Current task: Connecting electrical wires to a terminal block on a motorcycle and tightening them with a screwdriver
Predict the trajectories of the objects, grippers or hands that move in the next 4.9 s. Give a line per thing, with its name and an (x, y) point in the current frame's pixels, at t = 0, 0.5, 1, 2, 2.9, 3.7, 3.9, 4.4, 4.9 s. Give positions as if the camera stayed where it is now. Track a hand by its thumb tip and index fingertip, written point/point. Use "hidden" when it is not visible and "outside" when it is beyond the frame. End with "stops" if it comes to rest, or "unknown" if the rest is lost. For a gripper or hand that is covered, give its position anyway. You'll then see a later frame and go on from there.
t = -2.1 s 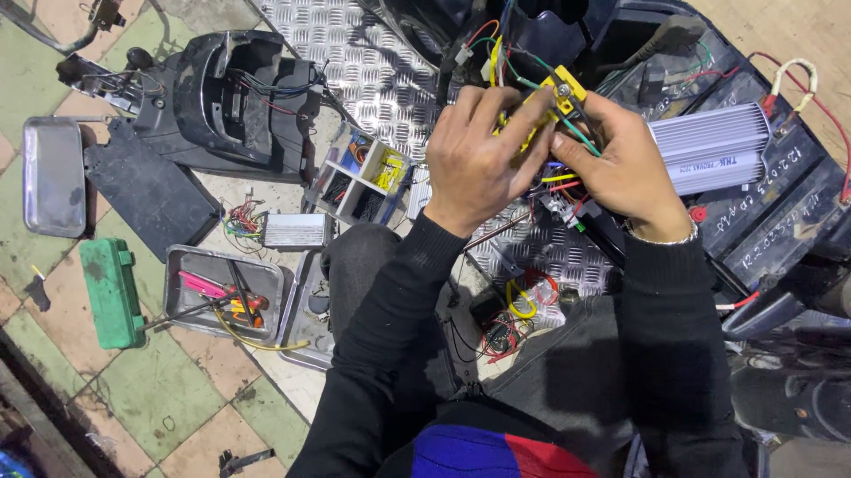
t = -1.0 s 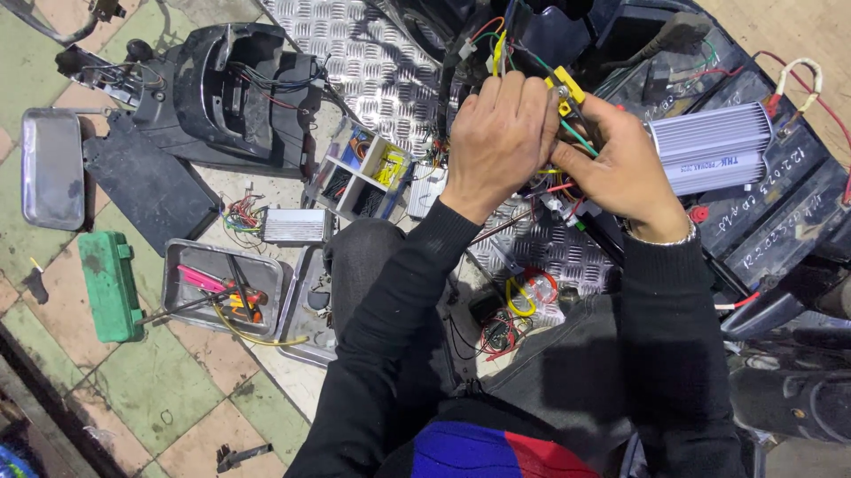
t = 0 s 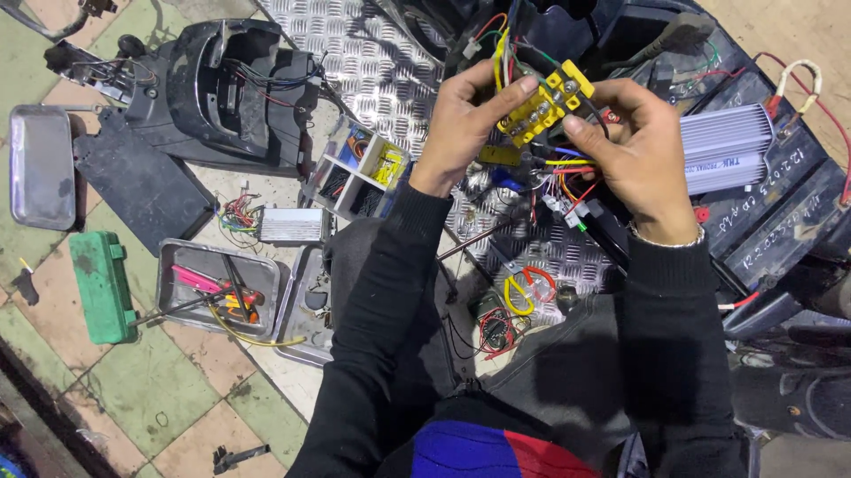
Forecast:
yellow terminal block: (545, 104) (546, 105) (549, 106) (550, 106) (570, 101) (571, 102) (572, 100) (562, 105) (573, 92)
thick green wire with ring terminal: (592, 123) (597, 116) (577, 138) (624, 112) (626, 120) (627, 119) (627, 121) (626, 123) (617, 129)
left hand: (528, 90)/(531, 81) (532, 88)/(533, 77) (534, 91)/(537, 78) (452, 131)/(450, 126) (562, 118)/(562, 94) (566, 114)/(573, 83) (576, 118)/(573, 91) (562, 116)/(565, 89) (568, 102)/(566, 83)
right hand: (571, 127)/(581, 98) (580, 131)/(585, 114) (543, 148)/(555, 129) (609, 95)/(606, 152) (597, 99)/(585, 101) (600, 99)/(590, 107) (601, 101)/(588, 109) (597, 102)/(587, 105) (585, 109)/(580, 103)

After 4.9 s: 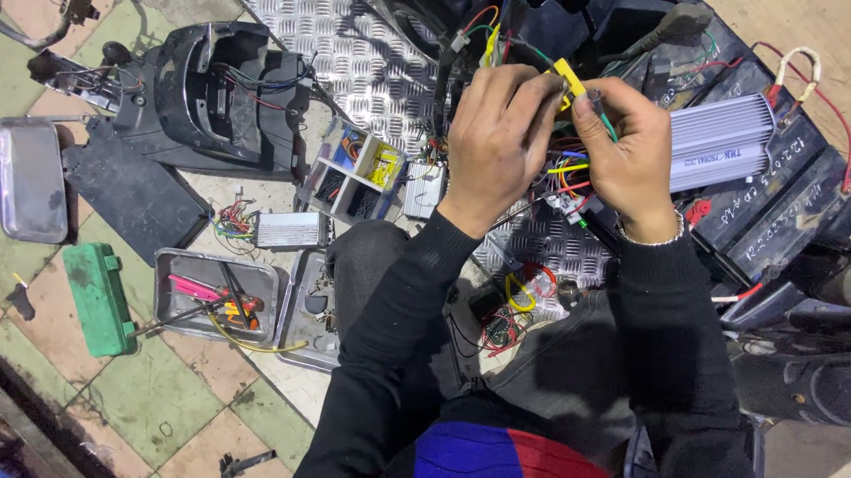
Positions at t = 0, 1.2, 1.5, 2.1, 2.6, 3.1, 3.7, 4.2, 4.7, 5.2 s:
thick green wire with ring terminal: (608, 123) (600, 128) (600, 128) (599, 129) (599, 130) (598, 130) (597, 132) (598, 128) (597, 130) (590, 133)
left hand: (557, 99)/(554, 79) (554, 91)/(541, 81) (549, 100)/(550, 80) (544, 97)/(544, 78) (552, 90)/(539, 77) (546, 84)/(535, 77) (545, 91)/(539, 85) (555, 90)/(532, 69) (537, 106)/(547, 65) (548, 68)/(522, 98)
right hand: (575, 104)/(569, 97) (568, 108)/(564, 95) (569, 108)/(568, 97) (565, 110)/(564, 99) (565, 111)/(564, 100) (565, 113)/(564, 101) (565, 112)/(564, 101) (568, 111)/(564, 99) (567, 112)/(562, 99) (558, 116)/(556, 103)

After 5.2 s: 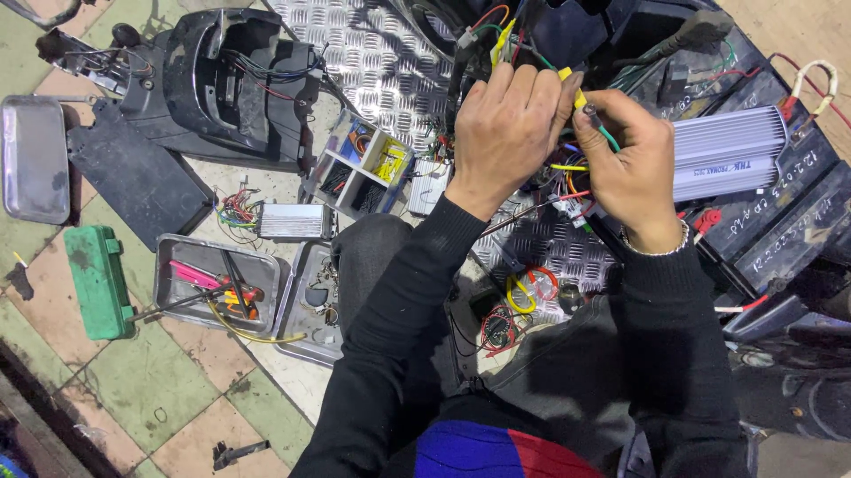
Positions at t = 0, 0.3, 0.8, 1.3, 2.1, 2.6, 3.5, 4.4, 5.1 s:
yellow terminal block: (573, 90) (582, 91) (550, 106) (557, 113) (564, 101) (559, 105) (550, 127) (511, 283) (519, 281)
thick green wire with ring terminal: (608, 137) (613, 133) (620, 133) (624, 134) (632, 115) (628, 126) (624, 121) hidden hidden
bundle of yellow, green and blue motor wires: (504, 42) (504, 42) (504, 42) (517, 68) (508, 60) (509, 48) (511, 56) hidden hidden
left hand: (572, 69)/(543, 98) (572, 84)/(563, 78) (494, 51)/(510, 55) (548, 120)/(545, 112) (554, 94)/(558, 78) (548, 66)/(555, 60) (562, 96)/(562, 101) (485, 230)/(458, 244) (505, 265)/(495, 258)
right hand: (577, 119)/(575, 105) (583, 116)/(582, 102) (588, 114)/(585, 100) (593, 119)/(611, 95) (601, 109)/(612, 99) (595, 109)/(611, 104) (594, 127)/(599, 117) (517, 284)/(506, 270) (519, 286)/(519, 279)

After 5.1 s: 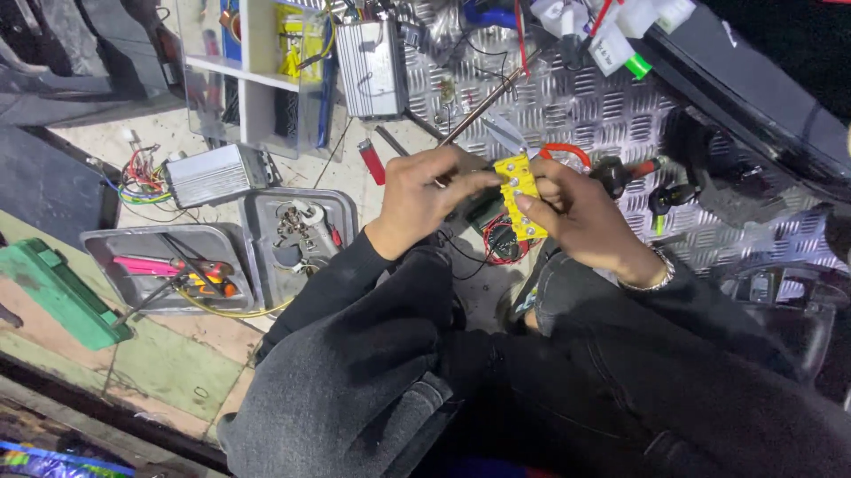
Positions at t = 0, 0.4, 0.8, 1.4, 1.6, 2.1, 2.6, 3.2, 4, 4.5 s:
yellow terminal block: (520, 198) (521, 212) (523, 217) (527, 224) (530, 226) (527, 219) (527, 208) (678, 75) outside outside
grey connector with red and white wires: (523, 40) (523, 40) (523, 40) (523, 40) (523, 40) (523, 40) (523, 40) (547, 23) outside outside
small metal socket: (440, 183) (442, 190) (445, 197) (443, 197) (444, 199) (450, 198) hidden hidden hidden outside
left hand: (493, 182)/(477, 176) (502, 188)/(508, 174) (497, 196)/(501, 185) (490, 213)/(495, 199) (499, 217)/(499, 203) (503, 212)/(501, 190) (494, 168)/(494, 126) outside outside outside
right hand: (520, 203)/(521, 190) (514, 209)/(511, 193) (513, 216)/(504, 197) (520, 221)/(509, 203) (525, 216)/(513, 205) (521, 221)/(512, 208) (532, 220)/(521, 209) (606, 92)/(596, 11) outside outside

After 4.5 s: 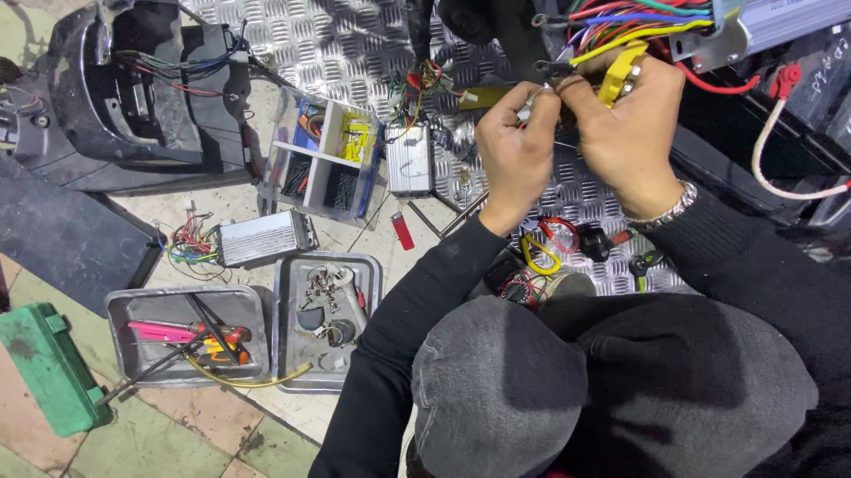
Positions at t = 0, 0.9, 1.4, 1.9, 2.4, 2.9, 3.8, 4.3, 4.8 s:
yellow terminal block: (621, 74) (568, 141) (568, 168) (572, 162) (590, 148) (599, 142) (586, 164) (598, 170) (605, 166)
grey connector with red and white wires: (552, 104) (508, 163) (510, 165) (519, 179) (536, 161) (541, 154) (534, 171) (550, 169) (559, 160)
left hand: (548, 100)/(557, 107) (502, 160)/(507, 151) (498, 164)/(495, 151) (519, 201)/(509, 174) (516, 223)/(514, 218) (505, 230)/(512, 196) (518, 211)/(533, 213) (487, 241)/(501, 255) (361, 328)/(367, 338)
right hand: (573, 86)/(571, 76) (527, 172)/(523, 143) (531, 211)/(528, 180) (530, 195)/(528, 164) (541, 168)/(558, 162) (543, 161)/(550, 171) (535, 182)/(541, 169) (546, 175)/(554, 166) (560, 167)/(583, 152)

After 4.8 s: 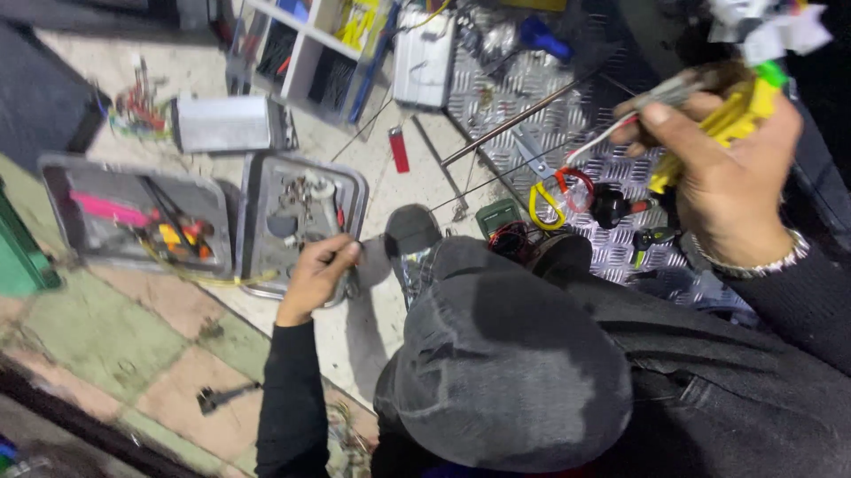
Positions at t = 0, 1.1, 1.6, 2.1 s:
yellow terminal block: (718, 126) (376, 146) (392, 168) (564, 111)
grey connector with red and white wires: (649, 102) (325, 165) (371, 190) hidden
left hand: (355, 250)/(360, 260) (299, 301)/(301, 304) (335, 286)/(324, 281) (532, 103)/(524, 78)
right hand: (654, 113)/(695, 99) (345, 150)/(352, 135) (367, 185)/(372, 175) (569, 76)/(570, 93)

